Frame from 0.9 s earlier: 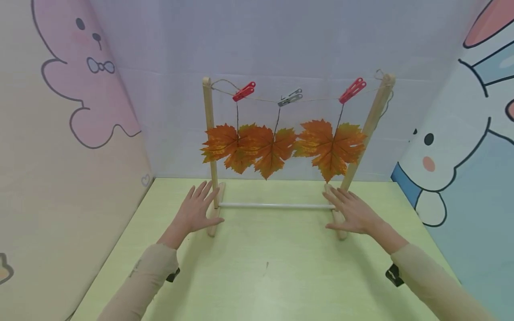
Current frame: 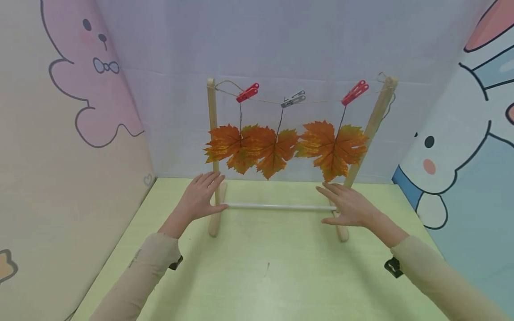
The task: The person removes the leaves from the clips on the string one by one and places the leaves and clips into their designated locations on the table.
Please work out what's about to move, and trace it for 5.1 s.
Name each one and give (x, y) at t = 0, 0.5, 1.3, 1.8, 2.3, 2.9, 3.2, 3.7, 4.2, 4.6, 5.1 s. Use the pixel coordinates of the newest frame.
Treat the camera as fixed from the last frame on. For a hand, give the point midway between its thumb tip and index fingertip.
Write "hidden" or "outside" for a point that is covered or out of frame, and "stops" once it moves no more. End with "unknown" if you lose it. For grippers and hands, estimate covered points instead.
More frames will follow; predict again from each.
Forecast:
left hand: (224, 191) (227, 184) (232, 172) (233, 161) (233, 144) (237, 122) (239, 117) stops
right hand: (318, 205) (315, 200) (313, 185) (309, 179) (309, 172) (308, 168) (302, 163) (289, 153) (271, 128) (262, 109) (257, 92)

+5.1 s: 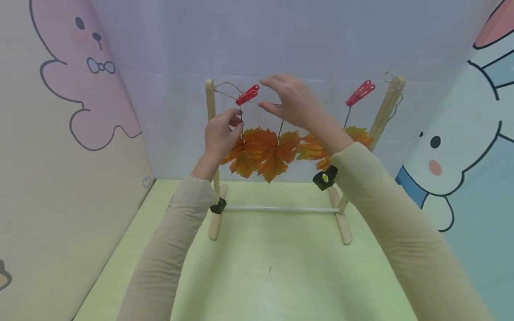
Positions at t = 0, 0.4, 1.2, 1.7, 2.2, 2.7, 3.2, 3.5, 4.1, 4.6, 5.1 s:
orange maple leaf: (242, 151) (242, 151) (240, 150) (235, 150) (230, 155) (226, 159) (220, 167) (214, 174) (209, 185) (204, 197) (194, 212)
red clothespin: (248, 95) (248, 95) (248, 97) (249, 88) (252, 87) (264, 102) (268, 122) (273, 134) (290, 155) (304, 177) (313, 204)
left hand: (241, 117) (241, 117) (240, 119) (236, 120) (232, 124) (226, 129) (219, 138) (215, 146) (208, 157) (203, 167) (194, 182)
right hand: (257, 93) (253, 92) (251, 95) (254, 85) (256, 87) (268, 102) (272, 122) (277, 134) (294, 156) (308, 180) (316, 206)

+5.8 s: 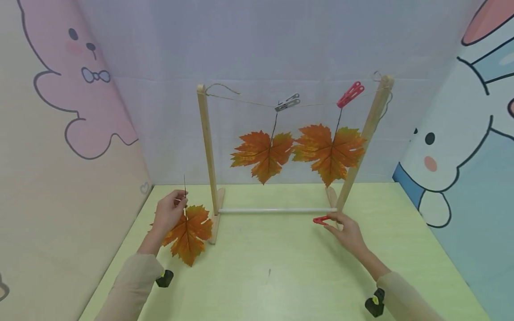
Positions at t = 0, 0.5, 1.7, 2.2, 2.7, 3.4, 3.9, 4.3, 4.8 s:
orange maple leaf: (186, 231) (185, 236) (179, 244) (171, 251) (173, 257) (178, 261) stops
red clothespin: (322, 220) (322, 232) (318, 234) stops
left hand: (186, 197) (186, 200) (185, 207) (182, 212) (187, 221) (188, 227) (189, 228) (188, 229) (188, 234)
right hand: (325, 222) (323, 232) (322, 237) stops

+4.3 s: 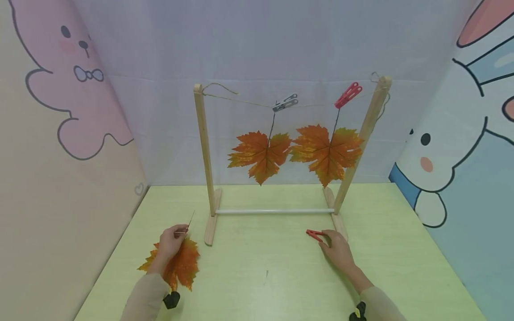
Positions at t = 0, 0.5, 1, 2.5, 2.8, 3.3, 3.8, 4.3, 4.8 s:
orange maple leaf: (175, 262) (173, 264) (174, 265) (165, 270) stops
left hand: (185, 230) (185, 235) (187, 237) (210, 190) (221, 183) (232, 163) (251, 146) (266, 132) (271, 128)
right hand: (319, 238) (320, 238) (320, 238) (321, 215) (319, 205) (317, 186) (307, 169) (300, 152) (299, 123)

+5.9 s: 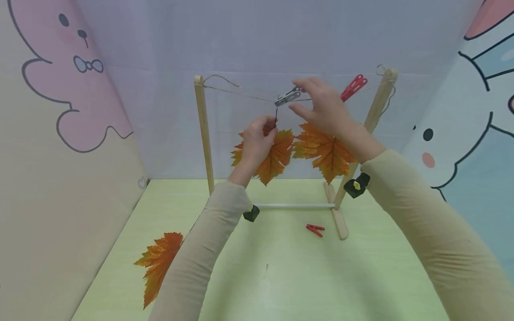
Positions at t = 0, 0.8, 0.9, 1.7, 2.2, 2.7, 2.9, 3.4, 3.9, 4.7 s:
orange maple leaf: (270, 155) (268, 157) (267, 157) (261, 157) (254, 165) (248, 178) (244, 182) (239, 200) (234, 219) (231, 247)
gray clothespin: (288, 96) (287, 98) (287, 99) (289, 96) (294, 93) (298, 112) (300, 120) (301, 145) (305, 170) (310, 202)
left hand: (276, 125) (276, 126) (275, 126) (270, 132) (261, 140) (254, 153) (250, 159) (245, 172) (239, 187) (237, 211)
right hand: (290, 94) (285, 95) (285, 97) (288, 93) (292, 90) (297, 112) (299, 121) (302, 146) (305, 172) (310, 203)

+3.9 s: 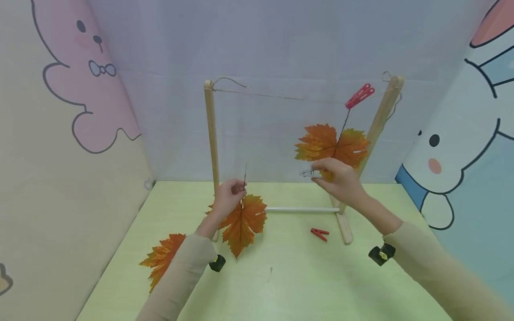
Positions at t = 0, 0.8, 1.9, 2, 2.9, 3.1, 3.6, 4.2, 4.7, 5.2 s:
orange maple leaf: (240, 220) (236, 249) (239, 262) stops
gray clothespin: (311, 173) (316, 205) (320, 228) (318, 230) (317, 239) (318, 241) (325, 245) (328, 247) stops
left hand: (245, 189) (242, 213) (239, 227) (239, 227) (237, 233) stops
right hand: (311, 175) (315, 206) (319, 228) (317, 230) (315, 239) (317, 241) (323, 245) (327, 248) stops

